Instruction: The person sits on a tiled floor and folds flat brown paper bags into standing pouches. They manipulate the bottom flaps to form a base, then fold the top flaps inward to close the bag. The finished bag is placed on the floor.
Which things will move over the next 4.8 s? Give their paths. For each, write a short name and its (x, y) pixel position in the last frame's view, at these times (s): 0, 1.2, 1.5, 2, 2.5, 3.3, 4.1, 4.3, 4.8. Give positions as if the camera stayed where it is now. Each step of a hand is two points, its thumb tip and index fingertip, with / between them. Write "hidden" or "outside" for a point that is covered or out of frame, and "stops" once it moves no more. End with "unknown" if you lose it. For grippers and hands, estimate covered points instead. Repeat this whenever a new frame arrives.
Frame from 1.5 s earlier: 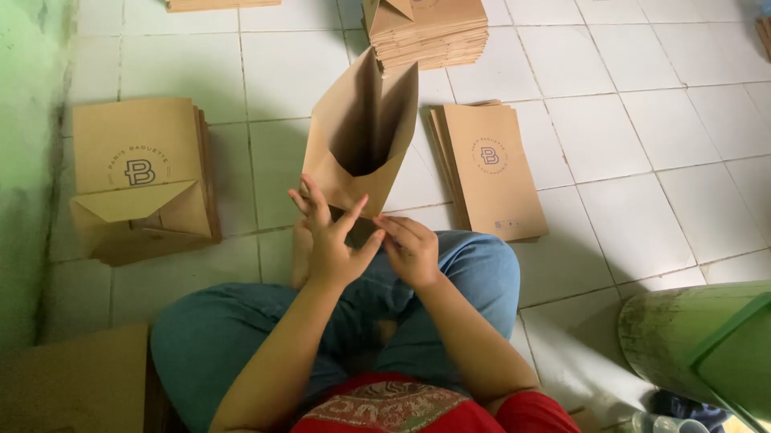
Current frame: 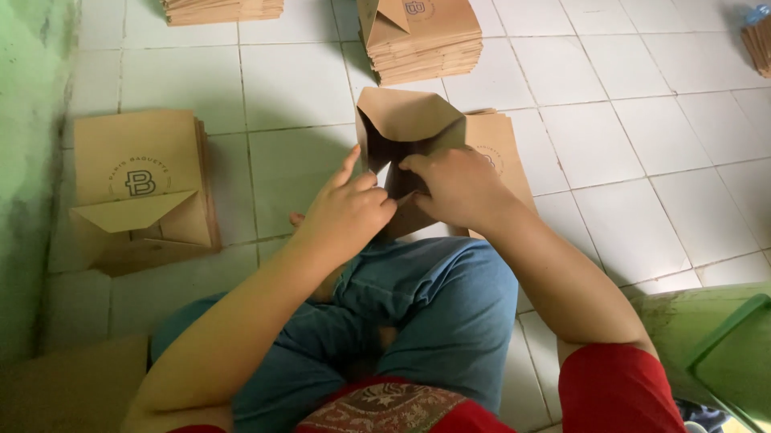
brown paper bag with logo: (407, 150) (380, 186) (379, 188) (384, 181) (363, 156) (361, 159) (337, 162) (340, 164) (344, 163)
left hand: (385, 205)/(377, 207) (357, 224)/(335, 216) (349, 221)/(329, 212) (359, 221)/(329, 217) (348, 158)/(314, 164) (334, 173)/(322, 167) (364, 224)/(361, 207) (358, 220)/(357, 209) (361, 218)/(361, 212)
right hand: (418, 197)/(409, 171) (400, 271)/(378, 266) (411, 262)/(378, 252) (426, 251)/(415, 242) (415, 186)/(414, 167) (393, 186)/(386, 153) (373, 224)/(376, 205) (376, 223)/(378, 206) (379, 222)/(385, 202)

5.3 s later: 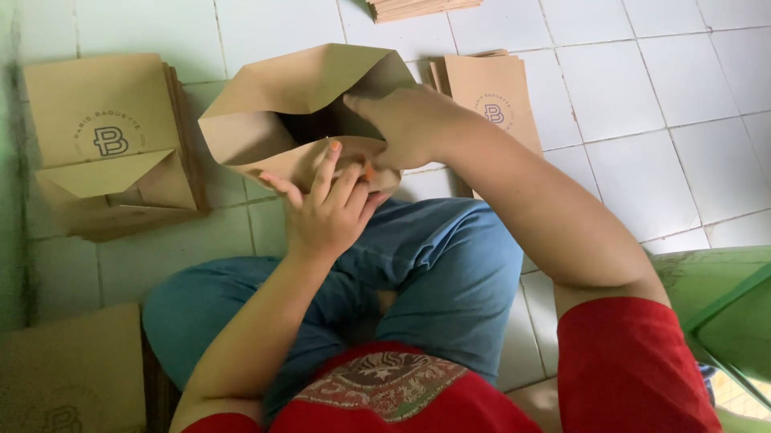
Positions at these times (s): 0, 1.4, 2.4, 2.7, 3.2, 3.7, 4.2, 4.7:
brown paper bag with logo: (313, 123) (342, 116) (335, 113) (337, 112) (330, 114) stops
left hand: (387, 187)/(361, 190) (379, 175)/(374, 175) (374, 169)/(371, 169) (347, 184)/(342, 168) (332, 178)/(330, 178) (328, 182)/(323, 179) (330, 191)/(323, 180) (329, 181)/(324, 187)
right hand: (377, 165)/(346, 98) (386, 157)/(359, 94) (383, 180)/(389, 168) (385, 178)/(392, 167) (368, 179)/(375, 177) (372, 174)/(377, 173) (359, 172)/(356, 173) (339, 186)/(344, 184)

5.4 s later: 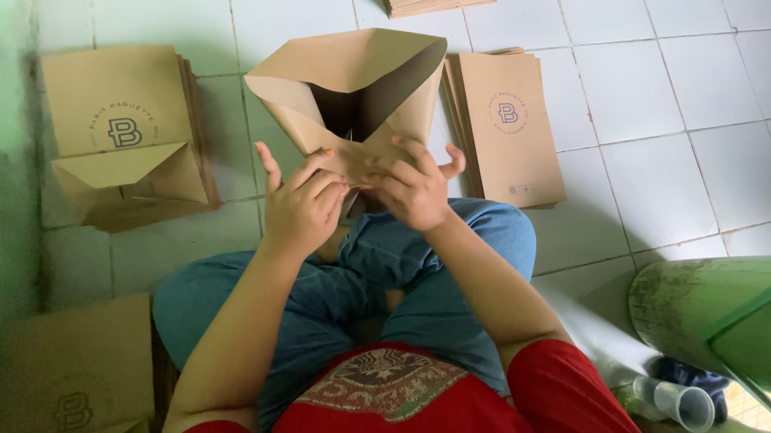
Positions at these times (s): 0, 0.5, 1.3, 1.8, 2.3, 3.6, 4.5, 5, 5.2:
brown paper bag with logo: (349, 111) (351, 112) (349, 107) (349, 104) (350, 135) (349, 111) (342, 91) (344, 90) (331, 92)
left hand: (348, 180)/(342, 189) (348, 179)/(343, 188) (347, 171)/(345, 180) (421, 188)/(404, 170) (394, 90)/(388, 93) (385, 14)/outside (328, 155)/(329, 149) (352, 136)/(335, 142) (357, 134)/(339, 136)
right hand: (368, 176)/(375, 173) (404, 177)/(405, 169) (410, 171)/(418, 136) (419, 118)/(427, 109) (415, 127)/(418, 121) (434, 114)/(432, 121) (337, 163)/(341, 158) (357, 151)/(360, 151) (376, 162)/(380, 160)

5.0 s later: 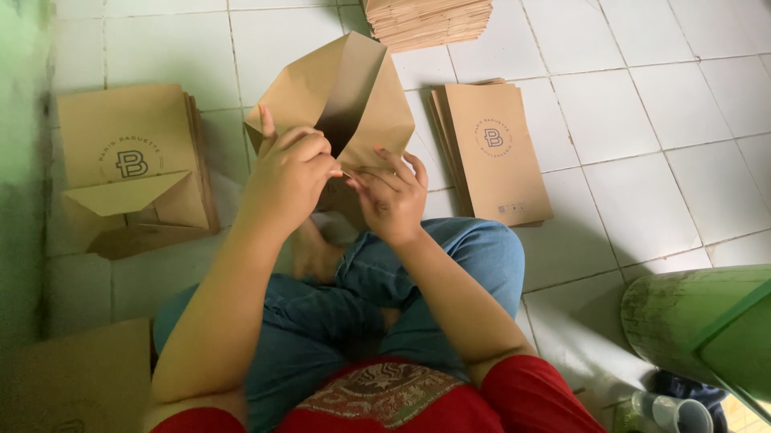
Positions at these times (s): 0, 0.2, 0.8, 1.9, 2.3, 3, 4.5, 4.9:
brown paper bag with logo: (337, 120) (326, 122) (327, 133) (312, 138) (311, 143) (331, 136) stops
left hand: (346, 161)/(330, 167) (350, 159)/(334, 161) (272, 180)/(268, 143) (221, 137)/(231, 96) (247, 168)/(235, 156) (285, 162)/(265, 160) (297, 143)/(293, 139) (291, 147)/(292, 145)
right hand: (350, 175)/(353, 174) (368, 185)/(372, 183) (399, 178)/(391, 157) (401, 141)/(419, 116) (368, 187)/(373, 175) (397, 158)/(401, 157) (351, 145)/(365, 136) (358, 140)/(366, 143)

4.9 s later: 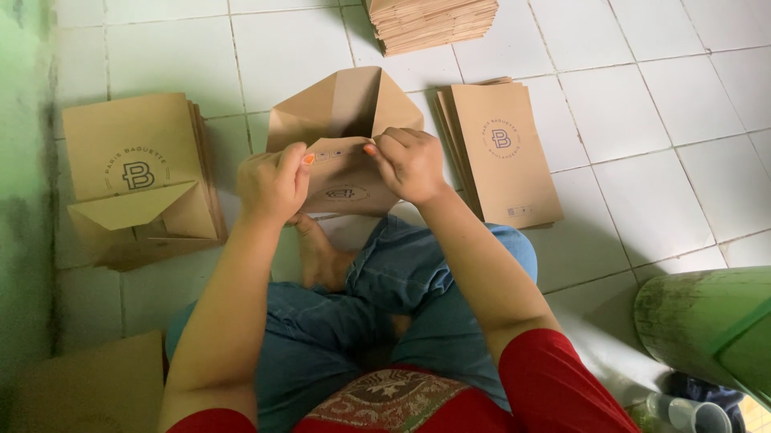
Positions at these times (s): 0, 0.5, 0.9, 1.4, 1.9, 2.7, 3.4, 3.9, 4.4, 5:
left hand: (301, 158)/(302, 155) (299, 157)/(303, 156) (291, 158)/(296, 153) (290, 153)/(291, 151) (300, 159)/(289, 163) (343, 161)/(330, 109) (361, 154)/(360, 153) (363, 148)/(357, 154) (362, 143)/(360, 151) (333, 142)/(329, 101)
right hand: (369, 149)/(377, 153) (374, 147)/(379, 151) (365, 138)/(372, 139) (379, 154)/(393, 156) (379, 163)/(391, 161) (369, 173)/(375, 163) (367, 165)/(372, 162) (373, 159)/(371, 152) (373, 157)/(371, 160) (405, 175)/(400, 173)

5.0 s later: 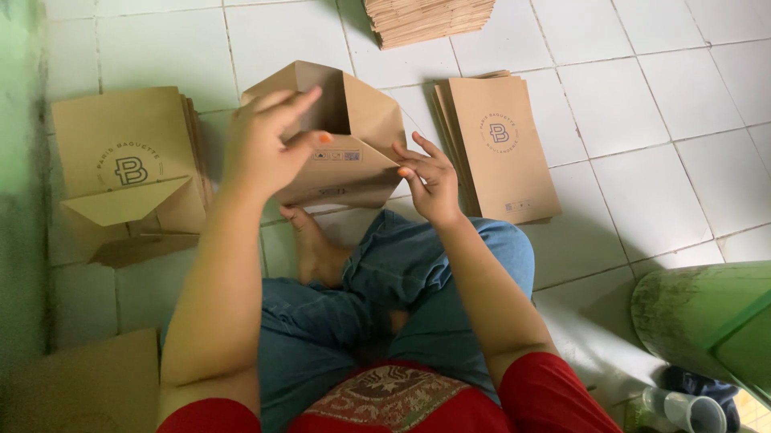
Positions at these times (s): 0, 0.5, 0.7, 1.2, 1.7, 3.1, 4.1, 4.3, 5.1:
left hand: (325, 134)/(320, 92) (264, 142)/(247, 116) (259, 135)/(244, 104) (258, 135)/(254, 117) (252, 128)/(250, 109) (373, 226)/(358, 218) (380, 218)/(355, 206) (379, 224)/(356, 208) (378, 227)/(357, 211)
right hand: (400, 167)/(394, 165) (401, 142)/(408, 124) (389, 152)/(397, 124) (394, 133)/(393, 122) (401, 115)/(400, 117) (386, 181)/(394, 153) (379, 174)/(374, 169) (376, 175)/(377, 161) (371, 174)/(376, 159)

